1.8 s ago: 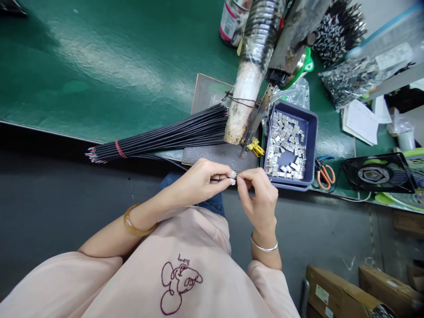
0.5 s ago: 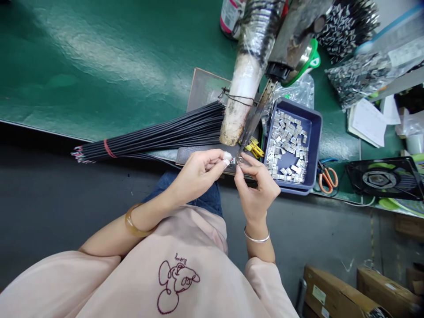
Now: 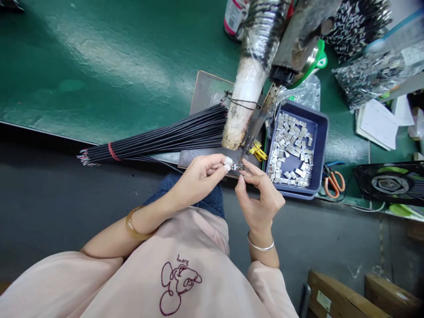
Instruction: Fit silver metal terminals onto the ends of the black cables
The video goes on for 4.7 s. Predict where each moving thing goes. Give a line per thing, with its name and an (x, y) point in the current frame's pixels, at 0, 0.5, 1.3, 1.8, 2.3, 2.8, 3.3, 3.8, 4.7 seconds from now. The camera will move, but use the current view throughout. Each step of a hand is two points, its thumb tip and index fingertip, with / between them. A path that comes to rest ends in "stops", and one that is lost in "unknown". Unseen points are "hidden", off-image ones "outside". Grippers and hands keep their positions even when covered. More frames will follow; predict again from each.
thin solder wire: hidden (291, 173) (289, 132) hidden hidden hidden (268, 149) hidden hidden
single black cable: hidden hidden (228, 182) (216, 176) (216, 178) (217, 183) (214, 170) (213, 168) (219, 165)
silver metal terminal: hidden hidden (290, 165) (246, 172) (240, 172) (239, 174) (244, 174) (238, 169) (242, 163)
left hand: (233, 167)/(229, 175) (223, 190)/(225, 192) (230, 180)/(230, 185) (238, 180)/(234, 183) (237, 179)/(232, 184) (234, 183)/(234, 188) (236, 177)/(233, 179) (234, 171)/(230, 177) (234, 167)/(232, 171)
right hand: (240, 178)/(239, 180) (291, 215)/(300, 202) (288, 165)/(295, 169) (247, 181)/(245, 180) (242, 180)/(239, 180) (241, 183)/(238, 185) (245, 184)/(246, 183) (240, 182)/(241, 185) (241, 174)/(241, 176)

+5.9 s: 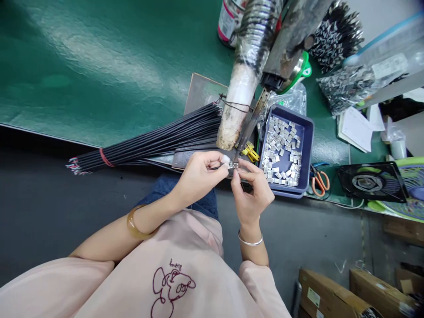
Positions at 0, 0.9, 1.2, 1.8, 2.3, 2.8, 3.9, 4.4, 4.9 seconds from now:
single black cable: (215, 166) (212, 168) (213, 163) (213, 166) (213, 168) (207, 180) (211, 168) (211, 164) (217, 194)
silver metal terminal: (235, 165) (235, 166) (236, 161) (235, 163) (234, 166) (235, 184) (232, 168) (234, 164) (234, 194)
left hand: (228, 168)/(224, 173) (227, 170)/(223, 180) (228, 165)/(225, 174) (228, 167)/(224, 178) (226, 170)/(227, 177) (225, 185)/(219, 199) (229, 170)/(223, 174) (228, 165)/(224, 169) (223, 195)/(225, 199)
right hand: (235, 173)/(234, 175) (236, 175)/(236, 177) (235, 171)/(234, 173) (234, 173)/(235, 177) (235, 177)/(234, 179) (243, 179)/(244, 181) (235, 178)/(235, 179) (235, 175)/(235, 177) unknown

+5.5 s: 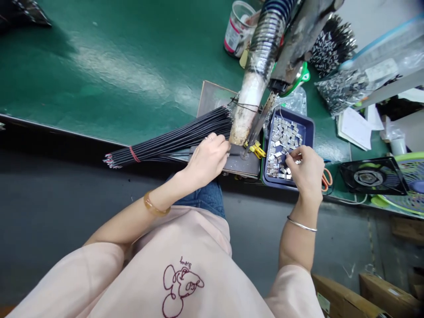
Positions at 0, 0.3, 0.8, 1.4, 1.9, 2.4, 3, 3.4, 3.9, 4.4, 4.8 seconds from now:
thin solder wire: (282, 128) (284, 130) (258, 151) (257, 151) (259, 151) (262, 151) (260, 150) (263, 146) stops
single black cable: hidden (228, 189) (223, 169) (222, 172) (222, 170) (222, 164) (226, 161) (227, 157) (227, 159) (227, 161) (225, 166)
silver metal terminal: hidden (288, 155) (245, 163) (244, 164) (244, 166) (248, 165) (247, 162) (247, 156) (247, 158) (246, 160) (246, 167)
left hand: (225, 153)/(226, 155) (239, 192)/(239, 199) (243, 169)/(241, 173) (238, 171)/(234, 178) (241, 174)/(239, 177) (239, 166)/(235, 172) (239, 164)/(239, 169) (241, 158)/(240, 164) (240, 161)/(238, 167) (239, 164)/(235, 169) (244, 168)/(239, 174)
right hand: (287, 154)/(290, 159) (292, 155)/(293, 161) (248, 170)/(246, 169) (246, 174)/(244, 172) (252, 174)/(251, 175) (251, 175)/(253, 177) (246, 173)/(246, 175) (246, 166)/(245, 168) (246, 166)/(245, 166) (246, 169)/(247, 171) (247, 171)/(246, 171)

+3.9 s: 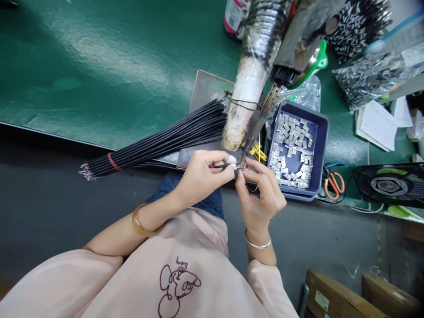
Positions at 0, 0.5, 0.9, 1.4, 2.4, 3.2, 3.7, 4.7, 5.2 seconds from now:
thin solder wire: (260, 150) (259, 151) (260, 152) (264, 159) (256, 156) (258, 152) (300, 161) (289, 130) (279, 147)
single black cable: (219, 166) (220, 168) (216, 174) (213, 183) (216, 173) (216, 173) hidden hidden hidden
silver metal terminal: (242, 165) (241, 168) (241, 176) (239, 183) (240, 168) (240, 167) hidden hidden hidden
left hand: (234, 168)/(232, 175) (234, 171)/(229, 177) (238, 177)/(233, 184) (234, 185)/(224, 198) (230, 171)/(230, 175) (229, 170)/(230, 174) (218, 192)/(225, 187) (193, 124)/(184, 119) (218, 157)/(217, 161)
right hand: (241, 174)/(240, 175) (241, 177)/(241, 181) (242, 180)/(241, 181) (249, 189)/(249, 183) (241, 178)/(241, 179) (240, 178)/(241, 182) (277, 187)/(280, 184) (287, 155)/(288, 159) (293, 175)/(298, 183)

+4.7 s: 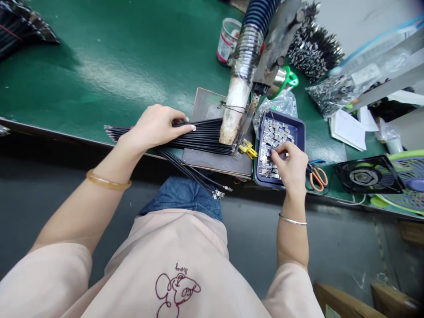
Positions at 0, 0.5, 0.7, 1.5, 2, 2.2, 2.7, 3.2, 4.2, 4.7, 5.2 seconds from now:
thin solder wire: (274, 131) (265, 142) (261, 142) (247, 151) (245, 150) (246, 151) (251, 153) (246, 152) (253, 148) (251, 150) (248, 153)
single black cable: hidden hidden (222, 158) (217, 171) (215, 170) (215, 166) (216, 166) (216, 165) (217, 160) stops
silver metal terminal: hidden (272, 163) (275, 164) (234, 166) (234, 162) (241, 163) (244, 167) (233, 167) (236, 158) stops
left hand: (195, 127)/(188, 124) (216, 154)/(216, 158) (216, 156)/(216, 160) (228, 171)/(229, 175) (228, 168)/(224, 178) (230, 167)/(230, 173) (233, 170)/(231, 175) (231, 169)/(229, 172) (229, 164)/(230, 169) (230, 162)/(230, 166) (231, 165)/(230, 169)
right hand: (275, 152)/(276, 155) (278, 163)/(282, 169) (272, 170)/(274, 170) (236, 171)/(234, 171) (236, 172)/(233, 169) (243, 172)/(242, 169) (247, 172)/(248, 174) (236, 176)/(237, 173) (238, 172)/(238, 173) stops

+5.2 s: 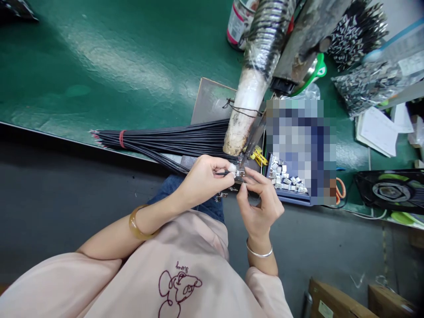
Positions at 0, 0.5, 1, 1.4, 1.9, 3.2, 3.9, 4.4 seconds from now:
single black cable: (221, 172) (219, 181) (216, 182) (216, 182) (217, 181) (218, 174) stops
silver metal terminal: (241, 173) (244, 184) (236, 186) (244, 175) (246, 179) (241, 172) stops
left hand: (235, 178)/(234, 184) (235, 187)/(233, 189) (230, 189)/(231, 192) (231, 185)/(234, 190) (232, 184)/(228, 188) (231, 176)/(233, 182) stops
right hand: (241, 186)/(241, 187) (247, 190)/(248, 190) (264, 200)/(258, 187) (251, 193)/(251, 186) (259, 186)/(257, 188) (242, 183)/(241, 185) (242, 182)/(242, 185) (242, 182)/(242, 188)

